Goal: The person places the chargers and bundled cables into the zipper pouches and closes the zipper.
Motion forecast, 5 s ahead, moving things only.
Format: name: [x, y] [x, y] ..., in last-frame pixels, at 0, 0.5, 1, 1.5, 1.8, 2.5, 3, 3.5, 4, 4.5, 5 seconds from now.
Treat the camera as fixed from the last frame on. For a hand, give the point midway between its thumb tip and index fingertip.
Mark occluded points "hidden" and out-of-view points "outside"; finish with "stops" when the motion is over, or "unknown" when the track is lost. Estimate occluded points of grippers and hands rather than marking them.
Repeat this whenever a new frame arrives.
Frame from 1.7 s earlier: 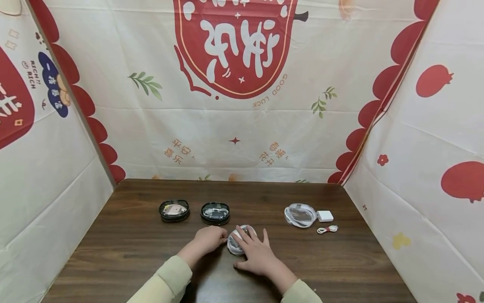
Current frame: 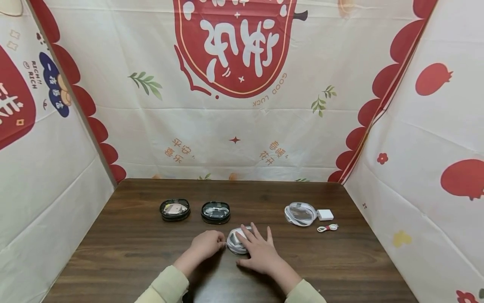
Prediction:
left hand: [232, 246] [232, 234] [233, 238] [235, 244] [237, 247] [238, 250] [238, 249] [237, 241] [247, 250] [246, 243] [247, 238]

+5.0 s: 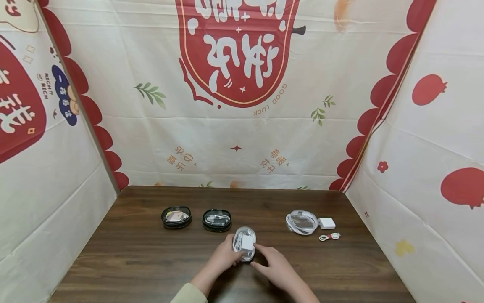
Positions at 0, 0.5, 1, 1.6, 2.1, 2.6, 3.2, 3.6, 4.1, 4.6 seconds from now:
clear zipper pouch with white trim: [245, 244] [246, 243] [249, 248] [250, 249] [249, 247] [251, 242] [256, 226] [255, 222] stops
left hand: [248, 245] [246, 242] [246, 244] [248, 252] [247, 248] [249, 243] [254, 226] [254, 223] stops
right hand: [260, 253] [267, 246] [267, 245] [266, 250] [266, 250] [267, 246] [271, 229] [272, 223] [271, 222] [276, 223]

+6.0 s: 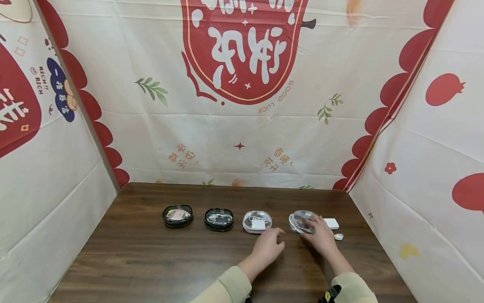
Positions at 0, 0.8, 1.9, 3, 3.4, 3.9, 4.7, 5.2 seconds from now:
clear zipper pouch with white trim: [304, 222] [298, 232] [281, 249] [265, 254] [263, 253] [263, 251] stops
left hand: [291, 239] [288, 239] [277, 247] [264, 254] [262, 252] [261, 248] [258, 241] [257, 239]
right hand: [311, 227] [309, 239] [292, 257] [274, 258] [273, 254] [277, 243] [281, 260] [278, 264]

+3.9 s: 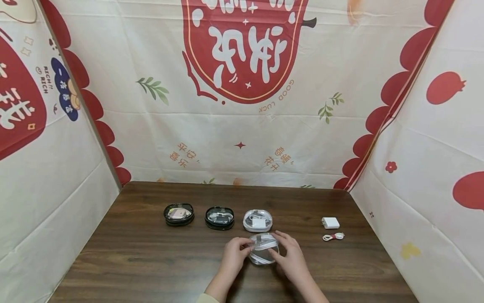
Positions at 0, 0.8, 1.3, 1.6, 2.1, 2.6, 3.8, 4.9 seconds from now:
bundled white cable with red tie: [334, 237] [334, 237] [334, 237] [334, 237] [334, 237] [334, 237] [333, 238] [316, 244]
left hand: [261, 246] [259, 239] [257, 238] [257, 236] [258, 235] [261, 236] stops
right hand: [277, 242] [281, 259] [278, 262] [281, 259] [310, 248] [343, 241] [346, 237] [330, 247]

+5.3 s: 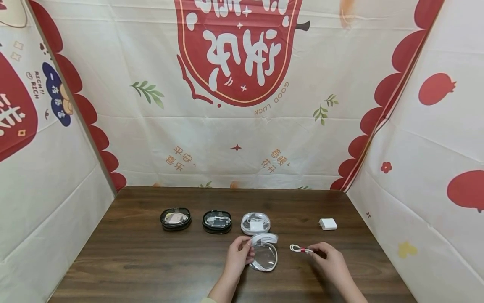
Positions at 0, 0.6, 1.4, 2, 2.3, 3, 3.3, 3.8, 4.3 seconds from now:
bundled white cable with red tie: [302, 249] [280, 253] [265, 253] [261, 252] [259, 251] [257, 249] [254, 250] stops
right hand: [316, 251] [296, 253] [280, 252] [277, 251] [276, 250] [292, 242] [311, 232] [333, 226] [334, 223]

